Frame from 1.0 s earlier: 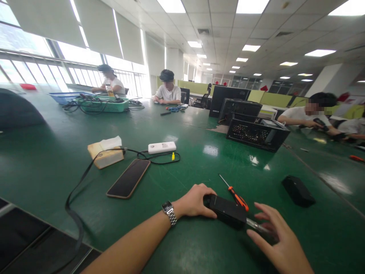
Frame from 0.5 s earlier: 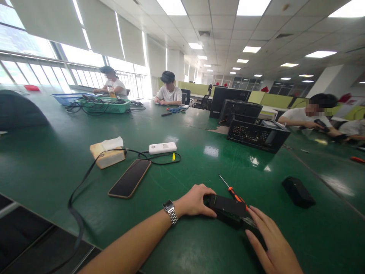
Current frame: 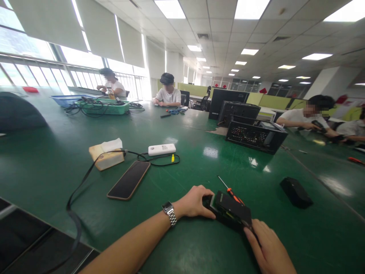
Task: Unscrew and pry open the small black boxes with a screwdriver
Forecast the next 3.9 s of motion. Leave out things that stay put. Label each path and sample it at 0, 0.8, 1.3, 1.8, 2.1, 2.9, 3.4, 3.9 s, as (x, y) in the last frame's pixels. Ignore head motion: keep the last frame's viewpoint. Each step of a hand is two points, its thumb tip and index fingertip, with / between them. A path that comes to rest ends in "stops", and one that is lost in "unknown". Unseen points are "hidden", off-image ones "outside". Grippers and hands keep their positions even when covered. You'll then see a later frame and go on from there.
flat black box lid: (233, 208) (235, 208) (242, 223) (244, 242) (236, 243) (229, 224) (237, 235) (246, 215)
clear-handled screwdriver: (249, 228) (250, 228) (268, 242) (277, 246) hidden hidden hidden hidden
left hand: (217, 222)/(215, 204) (217, 212)/(216, 200) (216, 212)/(221, 195) (216, 212)/(222, 194) (218, 209)/(221, 196) (218, 214)/(220, 200) (218, 214)/(220, 200) (216, 206)/(217, 185)
right hand: (246, 232)/(243, 221) (246, 232)/(242, 221) (264, 245)/(260, 243) (278, 251)/(268, 229) (248, 235)/(240, 227) (255, 236)/(239, 226) (248, 244)/(234, 226) (240, 222)/(231, 203)

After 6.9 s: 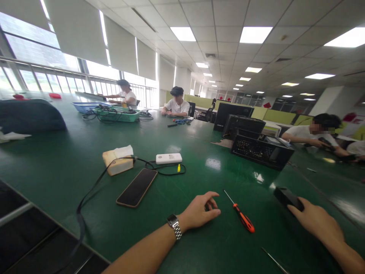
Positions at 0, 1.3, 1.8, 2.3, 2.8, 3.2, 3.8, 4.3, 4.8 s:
small black box: (289, 200) (222, 221) (222, 222) (224, 224) (225, 225) (225, 225) (224, 222) stops
orange and black screwdriver: (240, 212) (265, 218) (264, 219) (251, 200) (247, 199) (243, 203) (251, 198) (255, 220) (254, 218)
clear-handled screwdriver: (279, 265) (279, 265) (279, 265) (279, 265) (279, 265) (279, 265) (279, 265) (279, 265) (276, 257)
left hand: (220, 213)/(220, 197) (222, 231)/(221, 212) (223, 228)/(222, 212) (227, 234)/(223, 214) (228, 237)/(225, 216) (228, 236)/(224, 216) (226, 231)/(222, 213) (224, 225)/(221, 209) (225, 226)/(223, 211)
right hand: (285, 200)/(288, 197) (281, 215)/(274, 215) (284, 217)/(275, 219) (249, 189)/(254, 194) (255, 191)/(251, 184) (249, 196)/(245, 189) (264, 199)/(261, 194) (270, 235)/(271, 233) unknown

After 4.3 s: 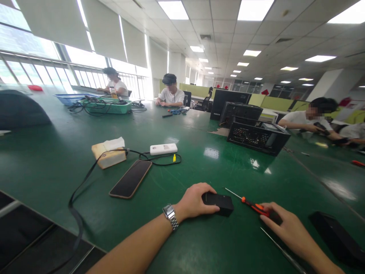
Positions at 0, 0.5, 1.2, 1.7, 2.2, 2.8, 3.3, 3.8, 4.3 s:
small black box: (218, 204) (218, 206) (218, 206) (222, 214) (222, 212) (220, 212) (221, 211) (219, 213) (225, 212)
flat black box lid: (218, 200) (219, 202) (219, 203) (223, 210) (222, 208) (205, 183) (154, 183) (157, 181) (226, 203)
clear-handled screwdriver: (285, 253) (276, 243) (263, 230) (252, 228) (248, 225) (244, 226) (252, 234) (275, 235) (282, 239)
left hand: (219, 210)/(215, 195) (219, 211)/(218, 197) (219, 211)/(218, 197) (222, 220)/(221, 203) (220, 219)/(221, 204) (218, 219)/(216, 204) (220, 222)/(218, 202) (149, 186)/(158, 176) (217, 212)/(226, 195)

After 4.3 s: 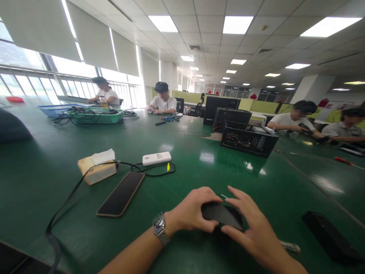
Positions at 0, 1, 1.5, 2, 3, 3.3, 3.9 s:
small black box: (331, 238) (331, 238) (307, 226) (288, 216) (216, 220) (213, 214) (216, 219)
small black box: (222, 221) (226, 205) (281, 191) (290, 193) stops
orange and black screwdriver: (225, 196) (225, 196) (225, 196) (225, 196) (255, 195) (258, 202) (255, 204)
left hand: (214, 224)/(222, 204) (192, 185)/(193, 184) (195, 189)/(196, 189) (207, 206)/(206, 195) (209, 223)/(210, 207) (209, 216)/(207, 201) (212, 224)/(209, 207)
right hand: (227, 226)/(225, 204) (235, 206)/(229, 194) (284, 188)/(287, 192) (275, 227)/(265, 202) (264, 196)/(264, 191) (268, 193)/(267, 187) (262, 196)/(263, 188)

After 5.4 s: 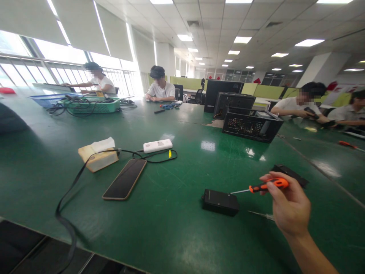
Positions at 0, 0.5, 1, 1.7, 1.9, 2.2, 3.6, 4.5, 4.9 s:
orange and black screwdriver: (258, 188) (262, 189) (261, 187) (244, 174) (243, 172) (235, 177) (228, 181) (227, 179) (231, 185)
right hand: (269, 184)/(272, 175) (275, 183)/(278, 175) (273, 181)/(274, 173) (243, 166)/(244, 171) (243, 162)/(243, 167) (234, 169)/(236, 173) (233, 171)/(233, 175) (237, 176)/(228, 162) (245, 180)/(235, 176)

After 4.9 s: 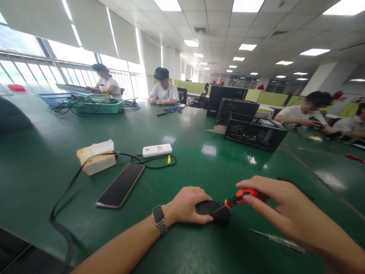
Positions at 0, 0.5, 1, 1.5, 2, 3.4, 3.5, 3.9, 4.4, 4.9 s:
orange and black screwdriver: (232, 202) (236, 211) (251, 197) (248, 197) (253, 191) (258, 206) stops
right hand: (247, 198)/(236, 192) (225, 181)/(223, 173) (250, 193)/(249, 197) (249, 192)/(241, 189) (261, 190)/(258, 192) (264, 197)/(265, 206) (264, 198)/(265, 207) (263, 198)/(270, 211) (261, 195)/(268, 207) (262, 195)/(268, 208)

